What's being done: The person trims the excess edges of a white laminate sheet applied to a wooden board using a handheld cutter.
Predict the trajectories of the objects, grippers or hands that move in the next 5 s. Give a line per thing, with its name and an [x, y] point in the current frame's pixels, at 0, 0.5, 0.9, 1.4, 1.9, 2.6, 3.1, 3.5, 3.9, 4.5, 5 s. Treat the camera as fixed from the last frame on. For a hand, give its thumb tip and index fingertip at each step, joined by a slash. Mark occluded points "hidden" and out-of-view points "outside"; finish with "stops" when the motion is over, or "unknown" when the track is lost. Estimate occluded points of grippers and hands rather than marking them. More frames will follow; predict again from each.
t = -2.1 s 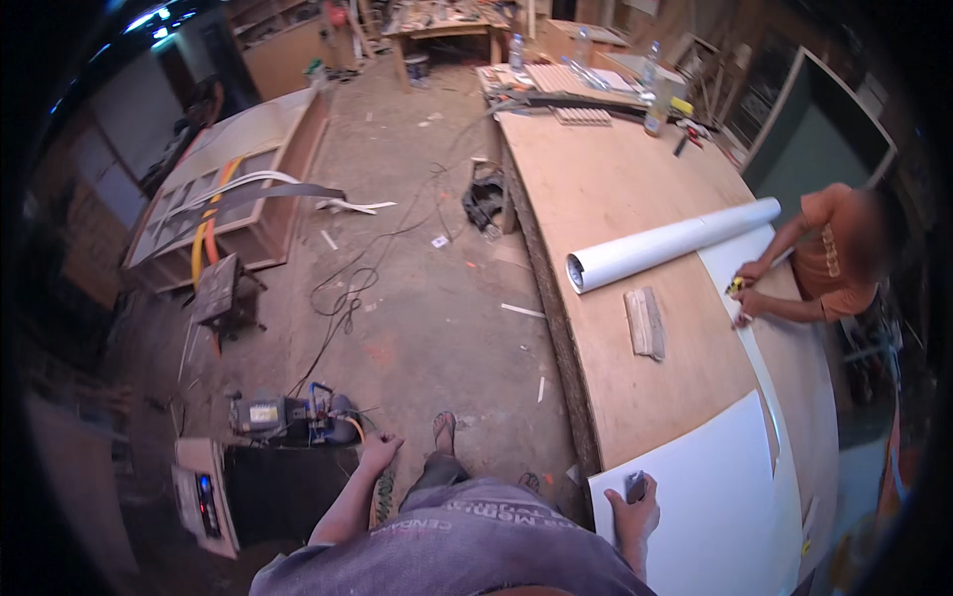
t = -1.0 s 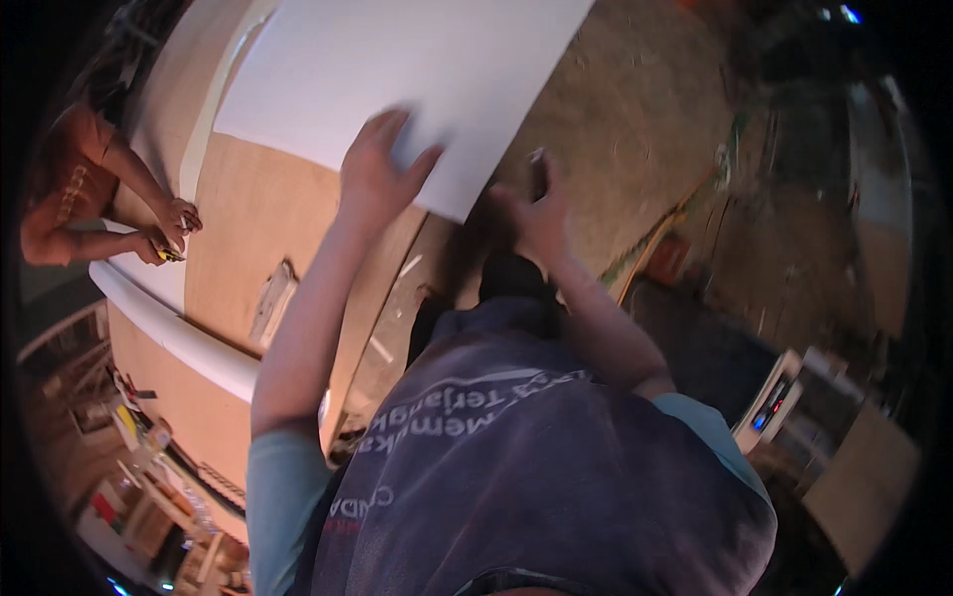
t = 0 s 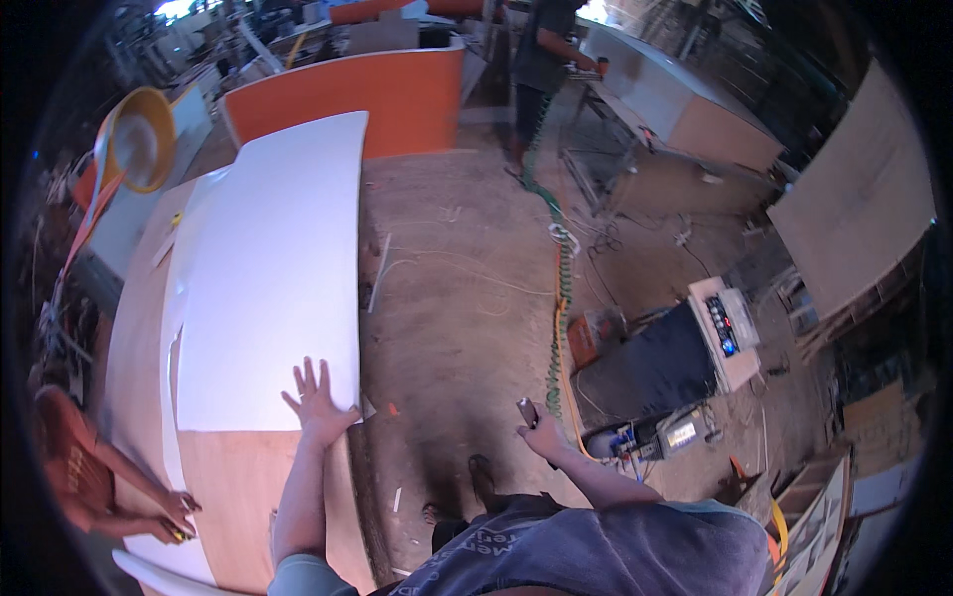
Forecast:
white laminated board: [276, 268] [274, 321] [277, 352] [275, 365] [275, 358] [279, 348] [279, 351] stops
dark handheld cutter: [529, 414] [505, 449] [397, 438] [371, 427] [373, 428] [371, 431] [370, 427] [370, 426] [369, 417] [372, 428] [375, 428]
right hand: [517, 430]/[529, 407] [487, 443]/[493, 431] [394, 439]/[397, 430] [364, 438]/[374, 415] [366, 437]/[377, 414] [364, 443]/[371, 414] [363, 436]/[374, 408] [366, 434]/[376, 407] [363, 421]/[366, 407] [370, 439]/[376, 416] [370, 439]/[380, 416]

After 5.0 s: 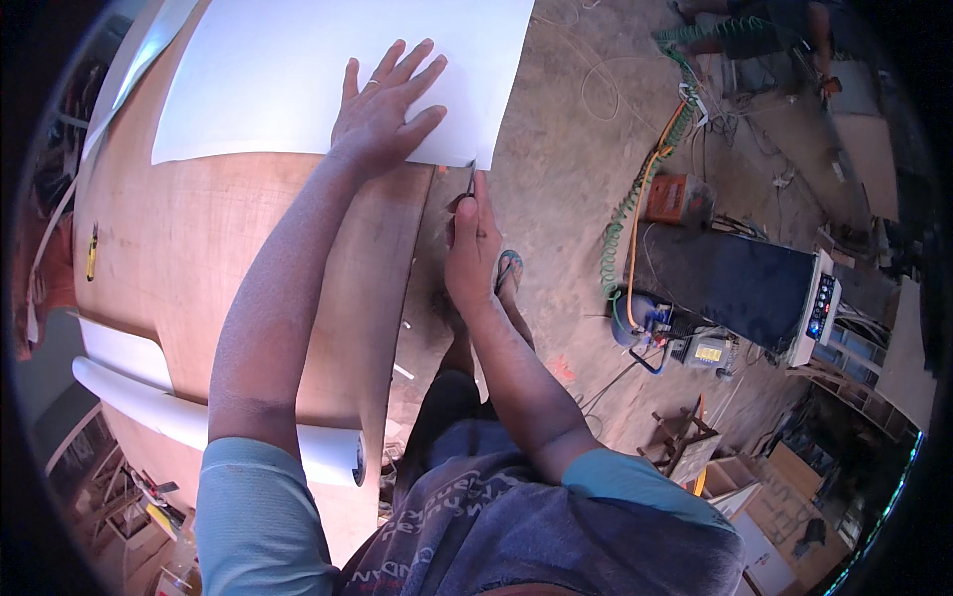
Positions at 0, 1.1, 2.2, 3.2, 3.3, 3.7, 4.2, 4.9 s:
white laminated board: [357, 42] [347, 46] [341, 36] [349, 7] [349, 6] [353, 7] outside outside
dark handheld cutter: [471, 188] [475, 184] [475, 165] [482, 132] [480, 128] [491, 94] [500, 59] outside
left hand: [438, 108]/[441, 58] [443, 111]/[445, 58] [437, 111]/[441, 59] [440, 103]/[443, 59] [438, 104]/[441, 60] [437, 105]/[442, 59] [435, 108]/[440, 63] [421, 128]/[424, 80]
right hand: [461, 204]/[480, 173] [469, 203]/[483, 172] [473, 186]/[461, 183] [477, 146]/[465, 162] [477, 145]/[464, 158] [495, 101]/[480, 100] [500, 59]/[493, 57] outside/[500, 5]

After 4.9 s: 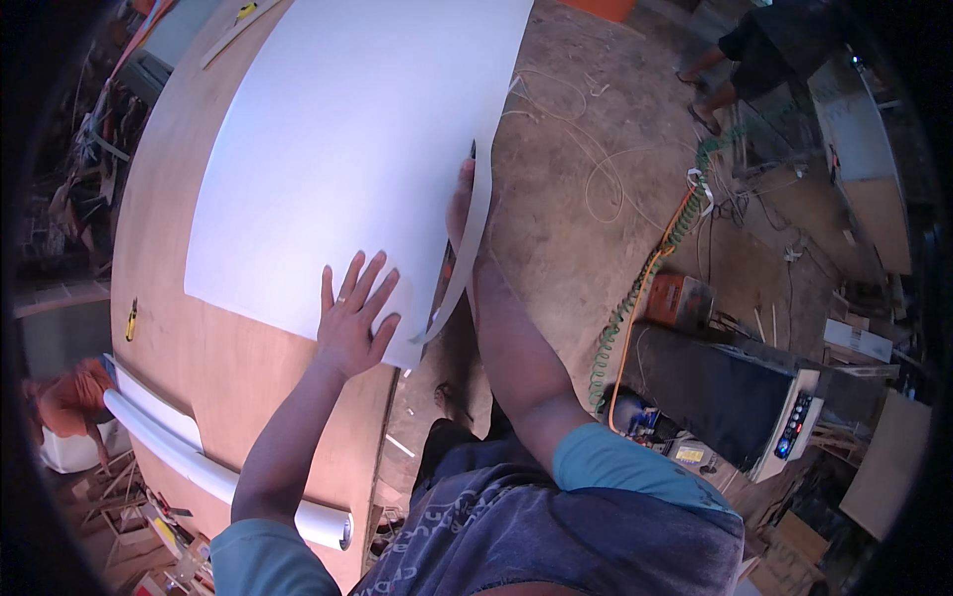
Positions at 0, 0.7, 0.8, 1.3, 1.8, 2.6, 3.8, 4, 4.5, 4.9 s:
white laminated board: [357, 127] [384, 87] [381, 86] [402, 64] [402, 58] [404, 51] [419, 18] [420, 17] [419, 22] outside
dark handheld cutter: [472, 153] [509, 60] [507, 56] [502, 66] [506, 60] [519, 21] outside outside outside [619, 12]
left hand: [391, 316]/[393, 272] [395, 322]/[397, 283] [393, 328]/[395, 290] [465, 113]/[441, 81] [475, 151]/[449, 78] [473, 149]/[445, 84] [469, 171]/[439, 105] [475, 172]/[443, 105] [472, 189]/[428, 137] [533, 45]/[500, 29]
right hand: [471, 162]/[471, 168] [505, 59]/[502, 65] [503, 59]/[500, 66] [499, 69]/[495, 77] [505, 61]/[498, 76] [517, 21]/[511, 30] outside outside outside outside/[605, 7]

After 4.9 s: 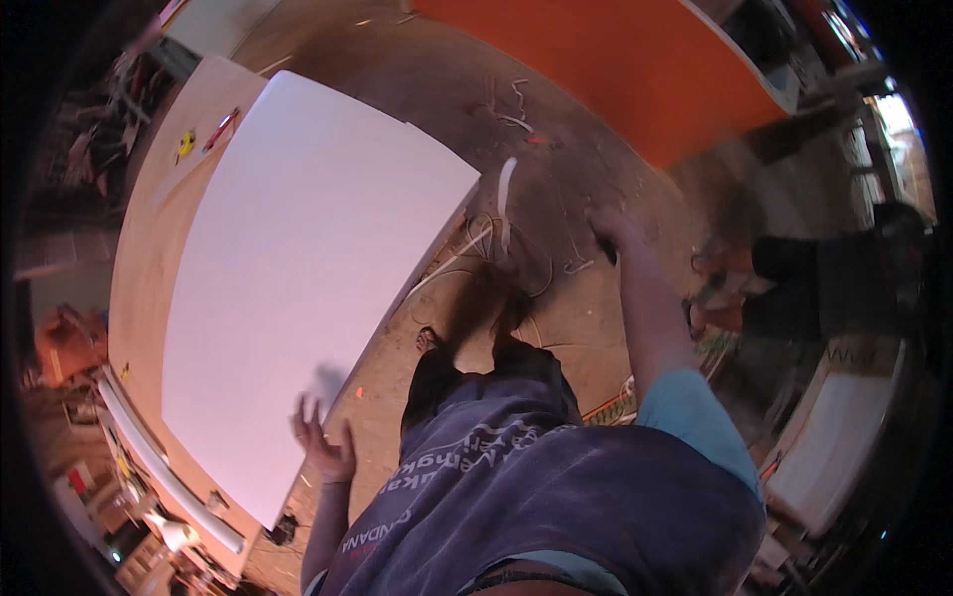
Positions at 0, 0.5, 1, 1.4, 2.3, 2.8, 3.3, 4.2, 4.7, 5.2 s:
white laminated board: [305, 268] [315, 275] [291, 282] [313, 258] [317, 258] [319, 258] [315, 261] [316, 262] [320, 260] [313, 249]
dark handheld cutter: [605, 243] [534, 164] [526, 172] [554, 175] [499, 200] [502, 197] [486, 181] [462, 167] [427, 140] [392, 116]
left hand: [347, 421]/[322, 399] [303, 459]/[324, 451] [313, 451]/[322, 443] [280, 384]/[266, 407] unknown
right hand: [589, 210]/[594, 223] [505, 144]/[509, 145] [497, 158]/[501, 164] [529, 142]/[527, 161] [515, 208]/[496, 190] [514, 204]/[496, 186] [499, 190]/[482, 175] [471, 173]/[463, 174] [431, 146]/[433, 154] [399, 122]/[410, 130]

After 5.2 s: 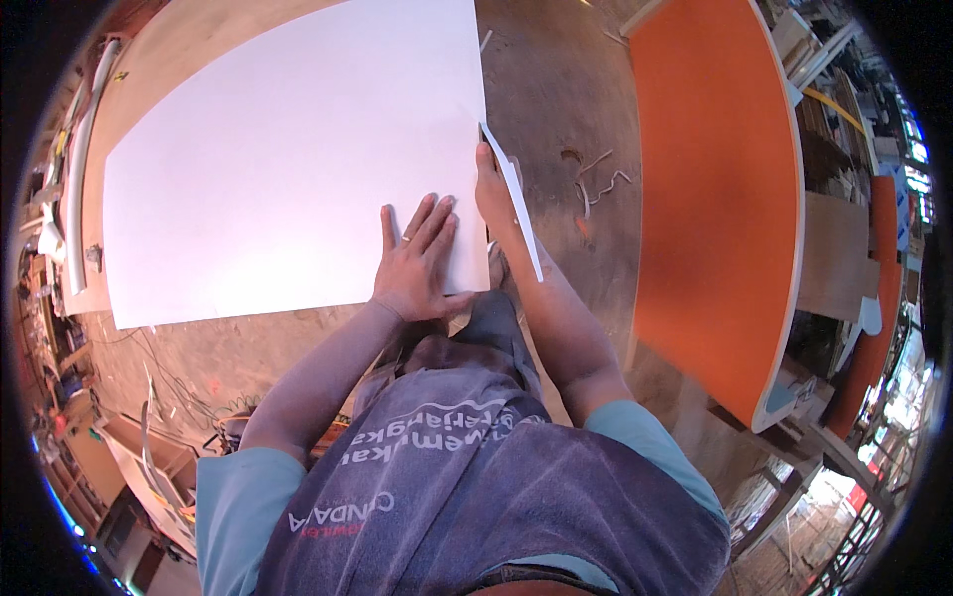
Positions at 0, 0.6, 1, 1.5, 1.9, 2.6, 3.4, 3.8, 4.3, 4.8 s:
white laminated board: [313, 171] [314, 168] [319, 171] [317, 165] [317, 164] [288, 169] [232, 200] [249, 169] [264, 179] [262, 183]
dark handheld cutter: [481, 136] [476, 134] [471, 89] [468, 65] [466, 24] [575, 128] [542, 151] [536, 34] [480, 24] [502, 36]
left hand: [465, 293]/[451, 217] [461, 301]/[449, 219] [461, 305]/[450, 223] [464, 306]/[449, 221] [463, 305]/[449, 224] [472, 301]/[452, 219] [434, 345]/[421, 329] [430, 286]/[439, 275] [439, 274]/[440, 270] [431, 298]/[439, 287]
right hand: [479, 149]/[481, 160] [477, 145]/[470, 151] [470, 94]/[465, 120] [468, 65]/[462, 91] [462, 25]/[454, 38] [552, 96]/[551, 114] [532, 116]/[524, 129] [509, 12]/[509, 16] [444, 7]/[450, 6] [464, 24]/[470, 23]

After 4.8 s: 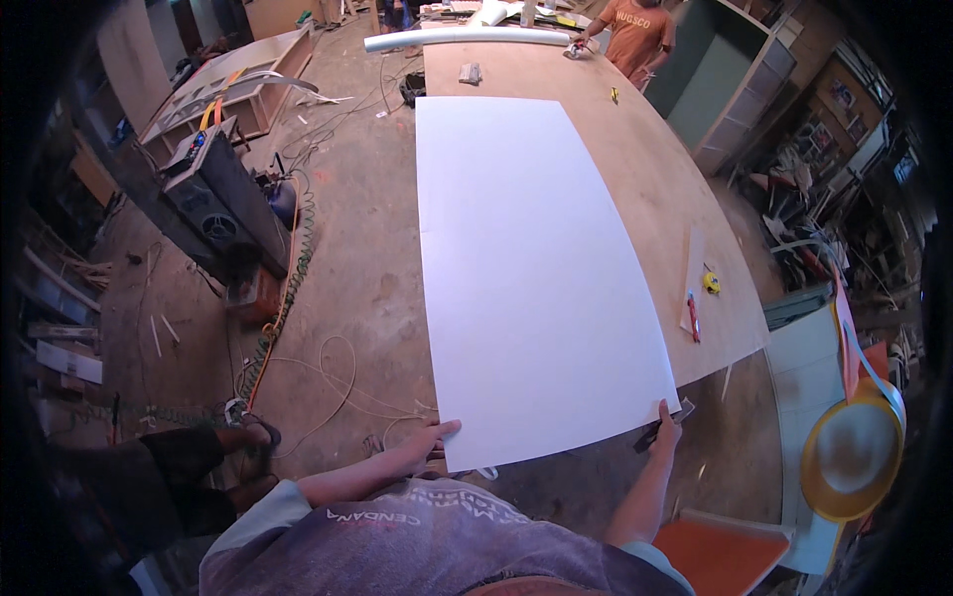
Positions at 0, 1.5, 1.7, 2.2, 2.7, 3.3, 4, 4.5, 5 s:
white laminated board: [533, 268] [438, 262] [447, 268] [434, 264] [410, 268] [352, 229] [331, 220] [343, 197] [346, 195]
dark handheld cutter: [660, 429] [515, 485] [526, 486] [527, 462] [504, 465] [508, 382] [494, 262] [483, 215] [483, 233]
left hand: [458, 423]/[459, 426] [278, 382]/[326, 384] [283, 400]/[344, 398] [361, 418]/[381, 419] [343, 409]/[360, 407] [209, 320]/[230, 325] [191, 296]/[204, 301] [172, 279]/[183, 289] [170, 241]/[177, 253]
right hand: [664, 401]/[665, 404] [523, 450]/[532, 454] [521, 451]/[536, 450] [501, 454]/[518, 444] [486, 459]/[493, 452] [499, 362]/[499, 366] [502, 229]/[499, 250] [490, 181]/[483, 194] [481, 195]/[483, 205]

